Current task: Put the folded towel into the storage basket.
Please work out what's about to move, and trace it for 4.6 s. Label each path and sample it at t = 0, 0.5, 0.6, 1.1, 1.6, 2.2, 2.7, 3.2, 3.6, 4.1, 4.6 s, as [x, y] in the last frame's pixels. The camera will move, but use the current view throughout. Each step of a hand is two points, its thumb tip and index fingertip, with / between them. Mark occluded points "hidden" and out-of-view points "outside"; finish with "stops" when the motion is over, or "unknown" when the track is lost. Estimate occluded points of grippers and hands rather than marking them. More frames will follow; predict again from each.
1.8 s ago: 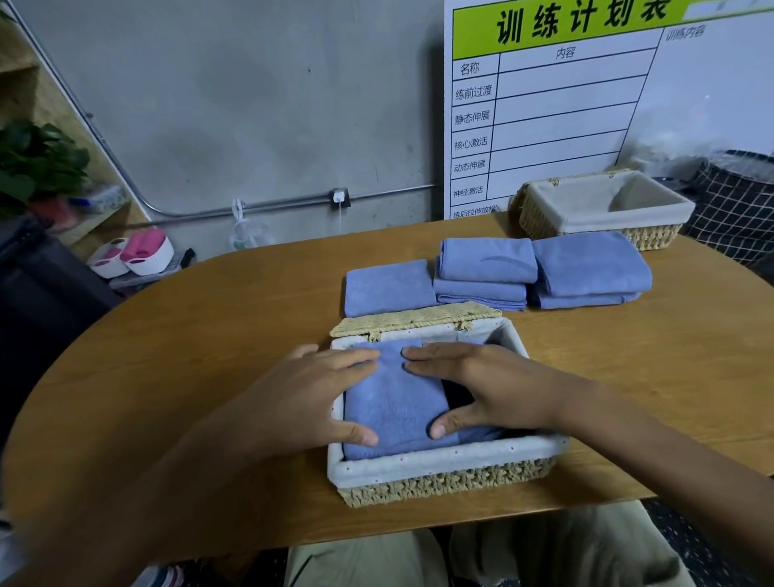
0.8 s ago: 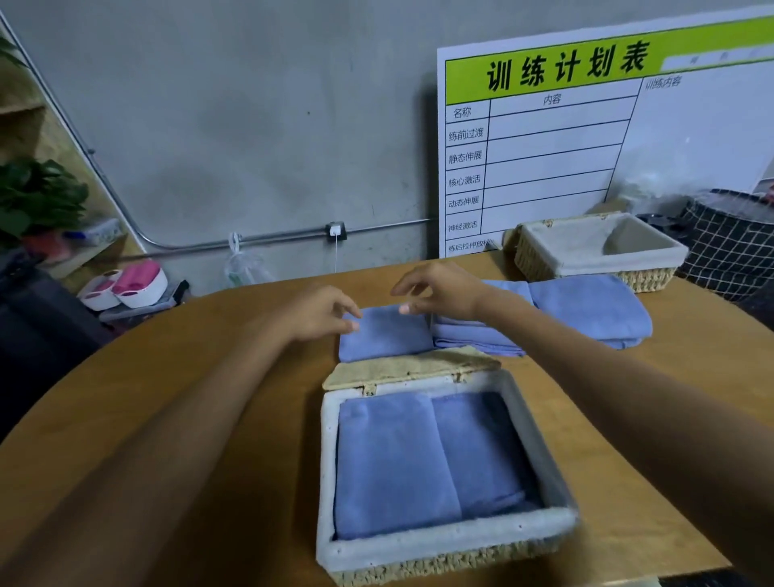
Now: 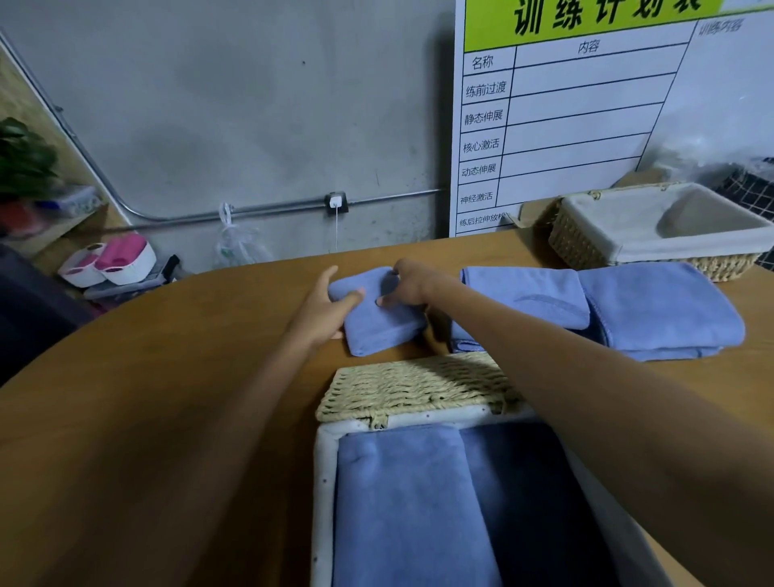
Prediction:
wicker basket with white liner: [472, 508] [472, 508] [472, 508] [472, 508] [472, 508] [472, 508] [472, 508] [472, 508] [472, 508] [472, 508] [428, 518]
folded blue towel: [377, 311] [372, 261] [381, 254] [498, 394] [529, 485] [518, 480] [515, 482] [499, 473] [498, 472] [333, 269] [333, 269]
left hand: [361, 288]/[336, 264] [358, 258]/[348, 218] [366, 249]/[360, 211] [478, 405]/[470, 347] [534, 531]/[521, 460] [509, 583]/[496, 432] [516, 579]/[498, 432] outside/[515, 438] outside/[505, 437] [351, 384]/[336, 362] [308, 388]/[298, 346]
right hand: [374, 302]/[395, 273] [379, 239]/[394, 233] [396, 226]/[404, 217] [539, 367]/[543, 306] [558, 483]/[540, 439] [585, 584]/[528, 451] [586, 580]/[517, 451] outside/[511, 454] outside/[511, 448] [565, 371]/[549, 358] [495, 357]/[469, 358]

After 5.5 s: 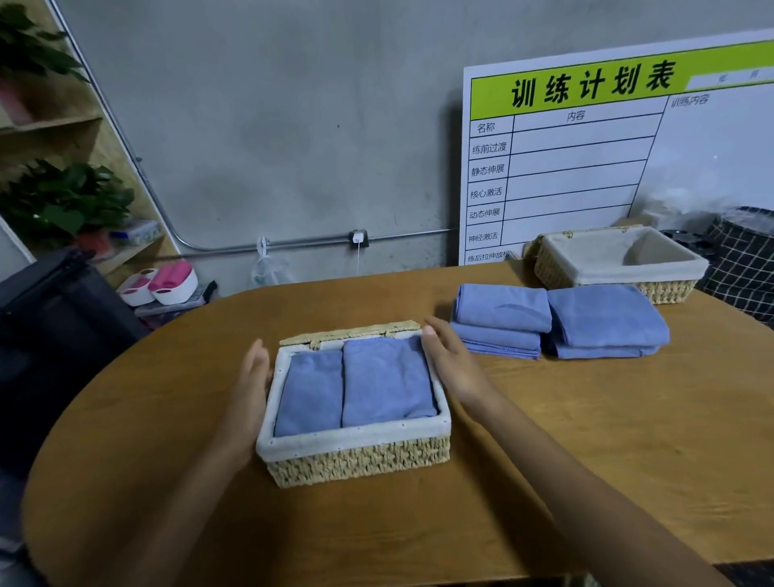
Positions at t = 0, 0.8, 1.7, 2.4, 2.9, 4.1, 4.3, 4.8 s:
wicker basket with white liner: [354, 409] [337, 322] [337, 305] [347, 304] stops
wicker basket with white liner: [618, 264] [618, 264] [618, 264] [618, 264] [618, 264] [600, 198] [554, 192] [406, 361]
left hand: [263, 345]/[259, 336] [268, 298]/[260, 289] [272, 293]/[268, 291] [289, 289]/[280, 281] [545, 231]/[502, 209] [588, 226]/[558, 159] [540, 224]/[490, 143] [394, 446]/[315, 323]
right hand: [425, 326]/[420, 317] [404, 277]/[385, 290] [390, 283]/[380, 295] [406, 282]/[400, 290] [601, 223]/[597, 223] [666, 168]/[674, 162] [635, 159]/[647, 142] [491, 355]/[519, 316]

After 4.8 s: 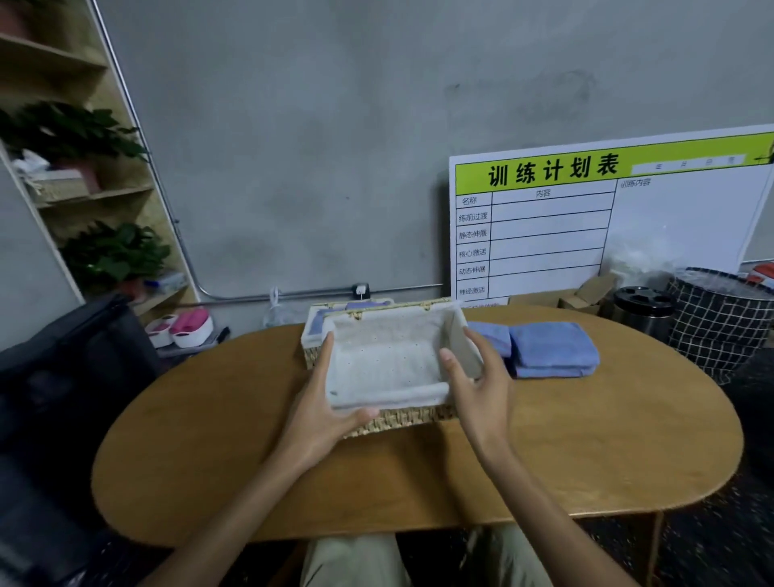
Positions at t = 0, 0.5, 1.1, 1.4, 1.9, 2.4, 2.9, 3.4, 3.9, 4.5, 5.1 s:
wicker basket with white liner: [394, 366] [393, 437] [396, 429] [403, 432] stops
folded blue towel: [491, 338] [491, 338] [491, 338] [491, 338] [473, 340] [463, 336] [451, 303] [360, 404] [363, 407] [366, 415] [364, 427]
left hand: [383, 410]/[333, 331] [376, 474]/[330, 399] [369, 449]/[330, 383] [362, 335]/[357, 320] [459, 323]/[444, 314] [461, 315]/[430, 312] [438, 283]/[419, 274] [348, 370]/[336, 332] [355, 393]/[354, 388] [363, 424]/[364, 385] [356, 452]/[361, 410]
right hand: [445, 350]/[465, 328] [439, 421]/[453, 398] [447, 406]/[458, 382] [477, 329]/[480, 330] [460, 325]/[467, 322] [460, 314]/[473, 322] [450, 277]/[450, 287] [356, 379]/[370, 366] [360, 391]/[376, 369] [376, 424]/[370, 385] [371, 445]/[367, 404]

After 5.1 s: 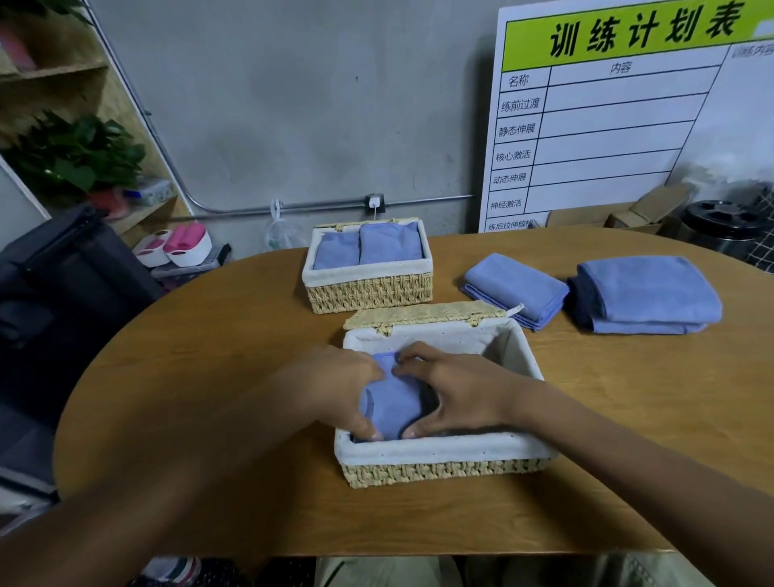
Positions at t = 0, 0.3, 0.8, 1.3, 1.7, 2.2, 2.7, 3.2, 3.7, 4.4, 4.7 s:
folded blue towel: [515, 289] [515, 289] [515, 289] [515, 289] [515, 289] [523, 286] [524, 209] [467, 366] [483, 382] [486, 388] [474, 394]
left hand: [382, 437]/[385, 373] [379, 433]/[385, 363] [381, 442]/[376, 383] [376, 437]/[383, 379] [476, 262]/[479, 270] [494, 282]/[484, 252] [466, 170]/[507, 206] [437, 337]/[436, 320] [459, 378]/[449, 363] [478, 423]/[473, 367] [474, 426]/[470, 354]
right hand: [403, 433]/[394, 369] [409, 431]/[402, 363] [409, 437]/[403, 368] [411, 420]/[399, 367] [528, 258]/[531, 246] [512, 277]/[526, 277] [528, 190]/[523, 188] [475, 340]/[509, 319] [485, 377]/[497, 346] [502, 419]/[495, 370] [493, 401]/[483, 364]

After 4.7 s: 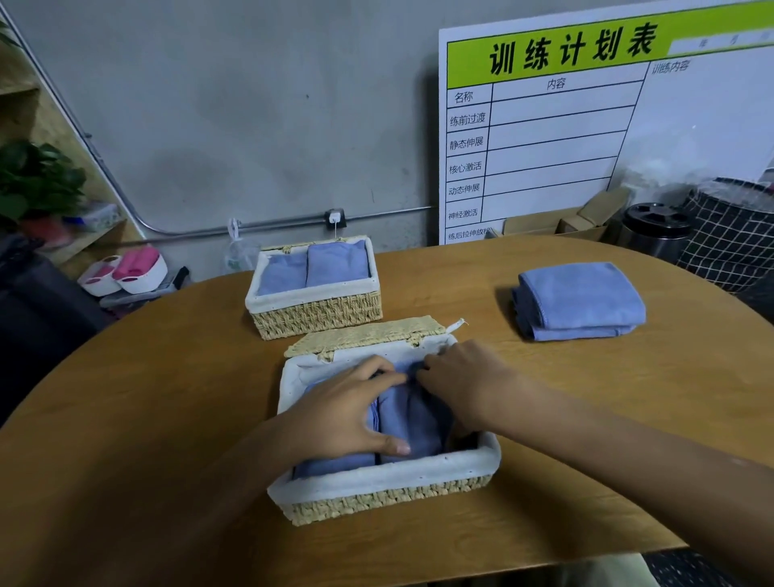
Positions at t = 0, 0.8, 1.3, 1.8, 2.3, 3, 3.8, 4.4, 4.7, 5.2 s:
folded blue towel: [415, 414] [415, 415] [434, 411] stops
folded blue towel: [583, 295] [583, 295] [583, 295] [585, 297] [576, 300] [493, 266] [342, 405] [339, 417] [342, 415] [346, 415]
left hand: [414, 447]/[412, 373] [399, 455]/[404, 376] [460, 315]/[464, 315] [571, 299]/[557, 315] [565, 278]/[546, 285] [478, 238]/[470, 230] [321, 428]/[334, 372] [315, 451]/[319, 372] [329, 452]/[326, 369] [320, 465]/[333, 374]
right hand: [436, 418]/[427, 380] [451, 406]/[434, 381] [556, 262]/[560, 260] [560, 277]/[565, 262] [574, 274]/[595, 285] [515, 243]/[520, 229] [349, 398]/[376, 329] [345, 428]/[343, 353] [353, 454]/[339, 376] [362, 449]/[346, 374]

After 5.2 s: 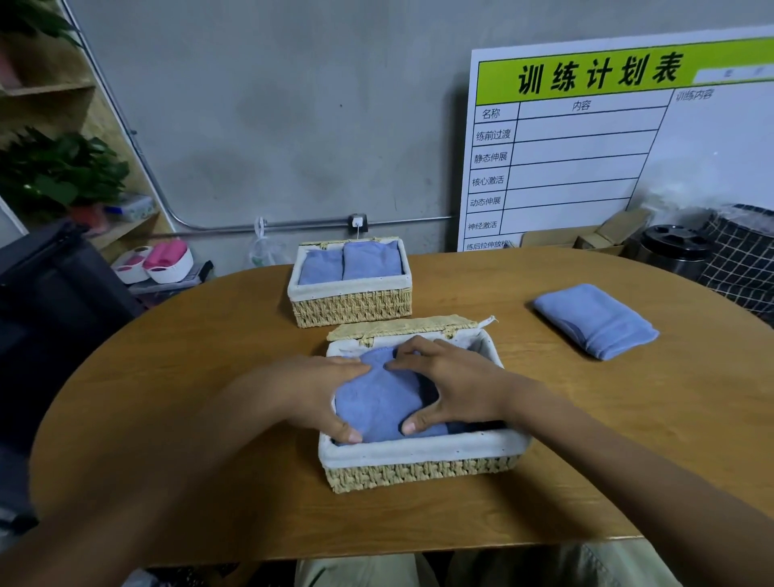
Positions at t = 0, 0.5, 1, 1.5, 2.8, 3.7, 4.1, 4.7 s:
folded blue towel: [595, 321] [595, 321] [586, 326] [589, 315] [452, 382] [455, 388] [454, 387] [446, 390]
left hand: [362, 437]/[372, 358] [407, 350]/[408, 332] [585, 319]/[552, 289] [588, 299]/[581, 271] [441, 374]/[436, 335] [436, 417]/[438, 353] [434, 427]/[438, 351] [432, 432]/[436, 352]
right hand: [401, 425]/[385, 358] [503, 302]/[502, 299] [590, 314]/[594, 309] [599, 307]/[598, 303] [462, 382]/[457, 344] [462, 410]/[450, 356] [471, 420]/[452, 358] [471, 420]/[449, 361]

